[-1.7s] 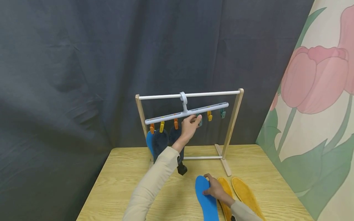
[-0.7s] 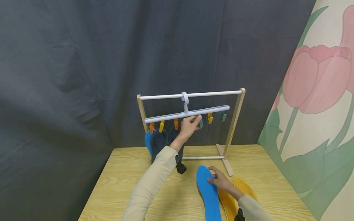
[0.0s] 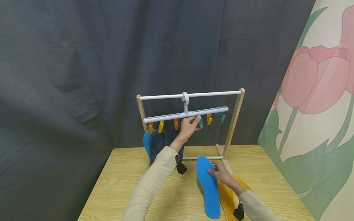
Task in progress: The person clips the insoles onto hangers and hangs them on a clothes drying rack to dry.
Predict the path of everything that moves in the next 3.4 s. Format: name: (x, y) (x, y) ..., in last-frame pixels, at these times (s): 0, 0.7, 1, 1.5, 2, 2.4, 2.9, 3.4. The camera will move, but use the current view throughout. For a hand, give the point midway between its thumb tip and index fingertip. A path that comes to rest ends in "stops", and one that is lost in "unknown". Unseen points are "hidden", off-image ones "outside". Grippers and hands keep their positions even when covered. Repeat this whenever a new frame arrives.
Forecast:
blue insole: (209, 187) (206, 175) (207, 170) (206, 162) (206, 159) stops
right hand: (212, 167) (211, 159) (211, 155) (211, 147) (212, 144) stops

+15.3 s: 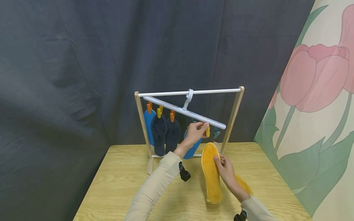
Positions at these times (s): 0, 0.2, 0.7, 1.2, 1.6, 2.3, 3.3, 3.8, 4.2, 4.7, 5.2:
yellow insole: (211, 173) (211, 171) (207, 170) (206, 169) (206, 169) (204, 166) (204, 164) (203, 162) (203, 161) (204, 159) (213, 154)
right hand: (219, 157) (219, 156) (216, 155) (215, 153) (215, 153) (215, 150) (216, 153) (215, 155) (215, 158) (216, 160) (219, 164)

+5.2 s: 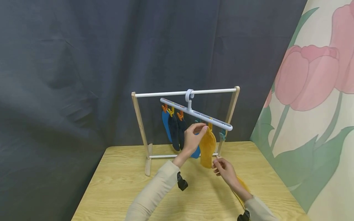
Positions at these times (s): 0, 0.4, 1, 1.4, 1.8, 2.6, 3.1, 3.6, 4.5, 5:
yellow insole: (242, 190) (242, 190) (242, 190) (242, 190) (242, 190) (247, 201) (247, 199) (243, 197) (237, 195) (234, 196)
left hand: (210, 127) (210, 128) (221, 130) (227, 126) (232, 126) (231, 128) (231, 128) (231, 128) (230, 129) (228, 128)
right hand: (218, 162) (223, 167) (227, 173) (232, 176) (235, 179) (240, 187) (240, 191) (240, 187) (239, 185) (235, 186)

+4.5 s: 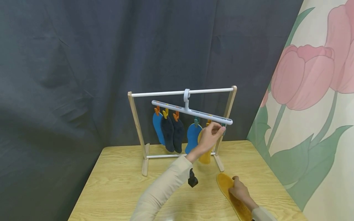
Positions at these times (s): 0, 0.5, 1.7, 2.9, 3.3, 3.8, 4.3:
yellow insole: (234, 197) (231, 196) (228, 190) (220, 173) (219, 170) stops
right hand: (236, 184) (232, 185) (228, 176) (226, 163) (225, 161) (226, 159) (226, 157)

